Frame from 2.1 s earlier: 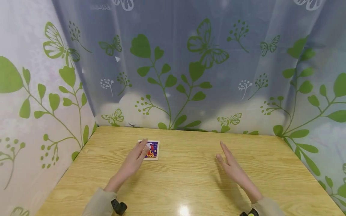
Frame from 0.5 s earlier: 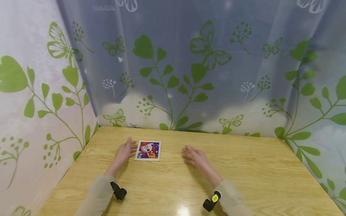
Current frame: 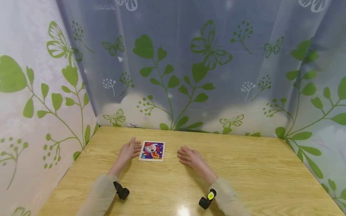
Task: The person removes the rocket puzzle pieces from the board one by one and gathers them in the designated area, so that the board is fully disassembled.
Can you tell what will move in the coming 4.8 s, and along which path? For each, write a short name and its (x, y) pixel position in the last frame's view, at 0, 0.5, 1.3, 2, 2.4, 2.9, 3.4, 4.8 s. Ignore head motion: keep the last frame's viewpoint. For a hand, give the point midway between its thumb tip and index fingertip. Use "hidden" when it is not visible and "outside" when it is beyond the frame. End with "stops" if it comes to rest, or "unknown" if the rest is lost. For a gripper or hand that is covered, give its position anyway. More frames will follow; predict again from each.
wooden rocket puzzle board: (152, 151) (157, 152) (162, 153) (167, 155) (168, 157) (170, 157) (172, 158) (181, 162)
purple corner puzzle piece: (160, 146) (165, 146) (170, 148) (174, 149) (175, 151) (177, 151) (180, 152) (188, 156)
white, red and purple puzzle piece: (154, 145) (158, 146) (163, 147) (167, 149) (169, 150) (171, 151) (173, 152) (181, 156)
red corner puzzle piece: (148, 145) (152, 145) (157, 146) (161, 149) (163, 149) (165, 151) (167, 151) (175, 154)
left hand: (139, 138) (144, 138) (150, 143) (154, 146) (155, 147) (157, 147) (159, 148) (168, 152)
right hand: (182, 145) (180, 145) (179, 146) (184, 147) (185, 148) (187, 149) (189, 150) (198, 153)

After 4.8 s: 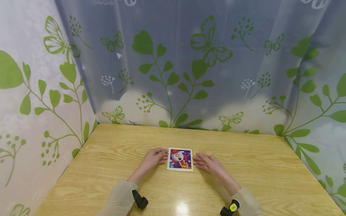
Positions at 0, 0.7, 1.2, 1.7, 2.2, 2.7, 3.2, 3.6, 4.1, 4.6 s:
wooden rocket puzzle board: (180, 160) (185, 162) (187, 164) (188, 166) (189, 168) (189, 171) (190, 173) stops
purple corner puzzle piece: (187, 153) (192, 155) (194, 157) (195, 159) (196, 161) (197, 163) (197, 166) stops
white, red and purple puzzle piece: (181, 153) (185, 156) (187, 157) (188, 158) (189, 161) (189, 163) (190, 165) stops
red corner puzzle piece: (174, 152) (178, 154) (180, 156) (181, 158) (182, 160) (182, 162) (183, 164) stops
left hand: (167, 149) (171, 152) (173, 153) (173, 154) (174, 157) (174, 159) (175, 161) (174, 163) (174, 162) (184, 162)
right hand: (197, 151) (202, 154) (204, 155) (204, 157) (206, 159) (207, 161) (208, 163) (208, 165) (209, 162) (205, 156)

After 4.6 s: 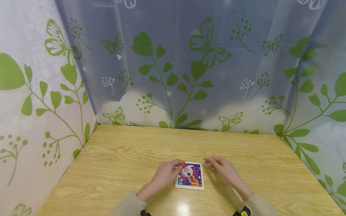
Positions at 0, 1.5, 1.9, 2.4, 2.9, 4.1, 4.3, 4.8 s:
purple corner puzzle piece: (197, 168) (197, 168) (197, 167) (197, 166) (196, 166) (215, 158) (220, 158) (234, 157)
left hand: (184, 162) (193, 178) stops
right hand: (205, 156) (199, 160) (199, 161) (200, 159) (197, 160) (215, 152) (220, 152) (233, 151)

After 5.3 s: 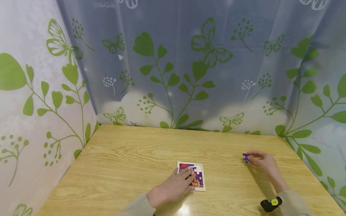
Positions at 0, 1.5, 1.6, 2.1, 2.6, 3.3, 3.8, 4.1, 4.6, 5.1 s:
right hand: (244, 153) (252, 151) (252, 150) (247, 149) (235, 150) (216, 149) (203, 154) (198, 157) (194, 159) (193, 158)

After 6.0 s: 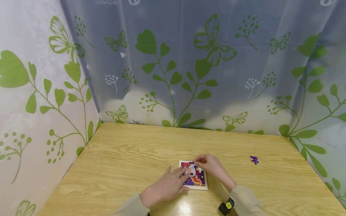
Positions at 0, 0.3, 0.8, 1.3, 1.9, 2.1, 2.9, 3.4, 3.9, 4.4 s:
white, red and purple puzzle piece: (192, 166) (192, 165) (193, 161) (202, 156) (211, 155) (215, 155) (233, 153) (239, 155) (241, 156) (241, 157)
right hand: (193, 160) (193, 160) (195, 156) (203, 151) (212, 150) (215, 149) (232, 148) (237, 152) (238, 154) (239, 149)

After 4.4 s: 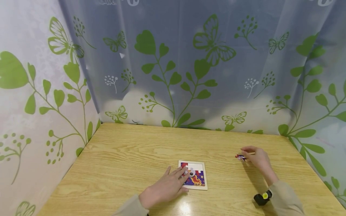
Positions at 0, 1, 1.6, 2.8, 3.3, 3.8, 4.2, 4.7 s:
right hand: (238, 149) (213, 152) (200, 154) (187, 159) (187, 160) (187, 163) (186, 163) (187, 157)

